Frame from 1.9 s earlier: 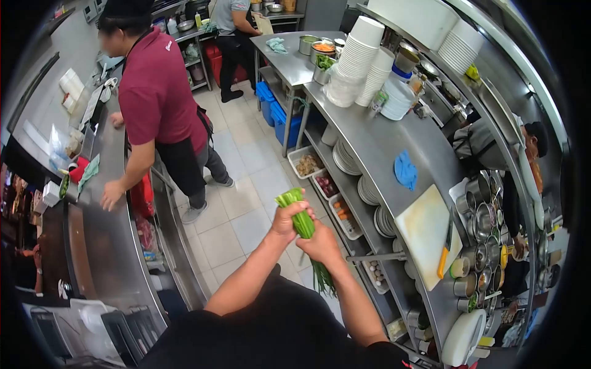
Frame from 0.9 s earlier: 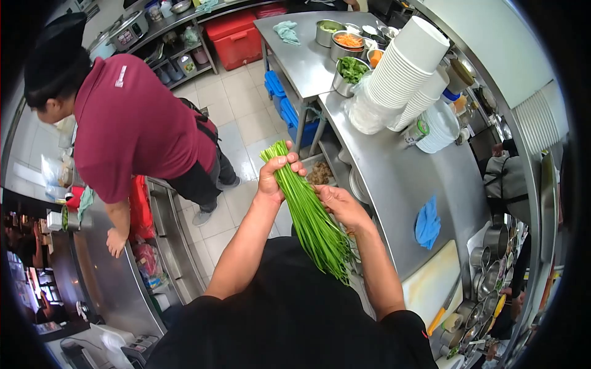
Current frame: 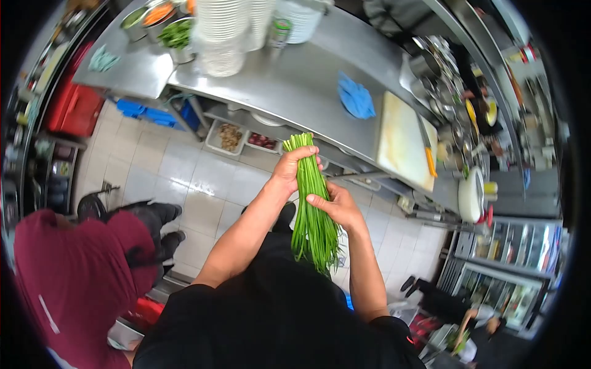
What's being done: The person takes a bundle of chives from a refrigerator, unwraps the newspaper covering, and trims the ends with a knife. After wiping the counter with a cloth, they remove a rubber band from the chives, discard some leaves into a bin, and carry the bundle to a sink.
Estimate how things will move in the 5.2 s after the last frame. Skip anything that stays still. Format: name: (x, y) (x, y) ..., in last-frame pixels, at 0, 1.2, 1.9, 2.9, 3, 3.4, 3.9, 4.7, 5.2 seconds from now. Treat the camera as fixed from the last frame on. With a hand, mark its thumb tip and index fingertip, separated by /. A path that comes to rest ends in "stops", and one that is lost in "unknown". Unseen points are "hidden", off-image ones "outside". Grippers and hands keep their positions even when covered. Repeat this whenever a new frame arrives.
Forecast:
bundle of green chives: (311, 198) (422, 293) (449, 286) (443, 306) (444, 307) (446, 317) (442, 323) (390, 319) (389, 323)
left hand: (313, 146)/(314, 136) (435, 266)/(433, 265) (454, 275)/(452, 269) (457, 296)/(456, 294) (456, 298)/(455, 296) (458, 310)/(453, 311) (451, 321)/(448, 323) (425, 315)/(423, 305) (428, 280)/(427, 271)
right hand: (309, 197)/(309, 187) (424, 311)/(422, 312) (451, 293)/(454, 294) (425, 332)/(424, 332) (422, 333)/(422, 335) (452, 314)/(447, 313) (446, 325)/(442, 321) (394, 320)/(390, 321) (393, 320)/(389, 321)

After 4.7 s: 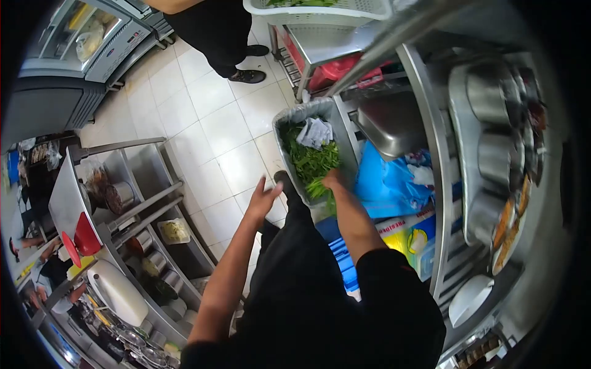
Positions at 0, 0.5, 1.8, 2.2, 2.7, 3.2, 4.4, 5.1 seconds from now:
bundle of green chives: (325, 191) (333, 182) (194, 273) (194, 311) (170, 261) (195, 162) (58, 87) (91, 80)
left hand: (278, 182)/(260, 175) (221, 253)/(212, 253) (148, 311)/(145, 301) (176, 349)/(176, 344) (222, 330)/(228, 320) (268, 259)/(274, 260) (63, 125)/(67, 131) (48, 167)/(50, 171)
right hand: (323, 175)/(329, 171) (325, 177)/(330, 175) (199, 283)/(189, 277) (208, 314)/(202, 313) (177, 267)/(171, 263) (184, 169)/(179, 160) (56, 93)/(57, 93) (91, 84)/(94, 79)

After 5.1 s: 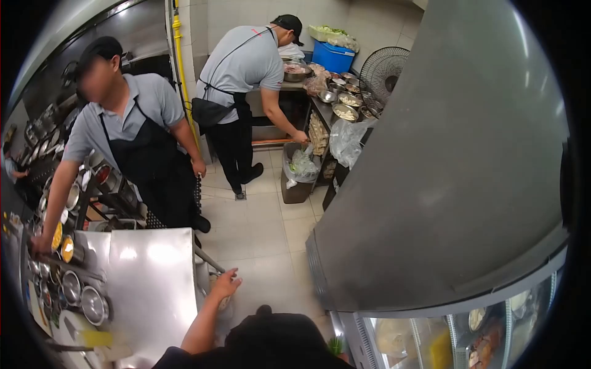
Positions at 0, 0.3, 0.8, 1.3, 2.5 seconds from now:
bundle of green chives: (335, 348) (327, 305) (304, 228) (302, 212) (212, 88)
left hand: (242, 282)/(238, 271) (192, 244)/(185, 240) (186, 243)/(172, 243) (183, 246)/(170, 244) (197, 117)/(195, 118)
right hand: (327, 354)/(334, 352) (322, 307)/(326, 307) (301, 223)/(305, 224) (300, 208)/(302, 209) (207, 86)/(208, 86)

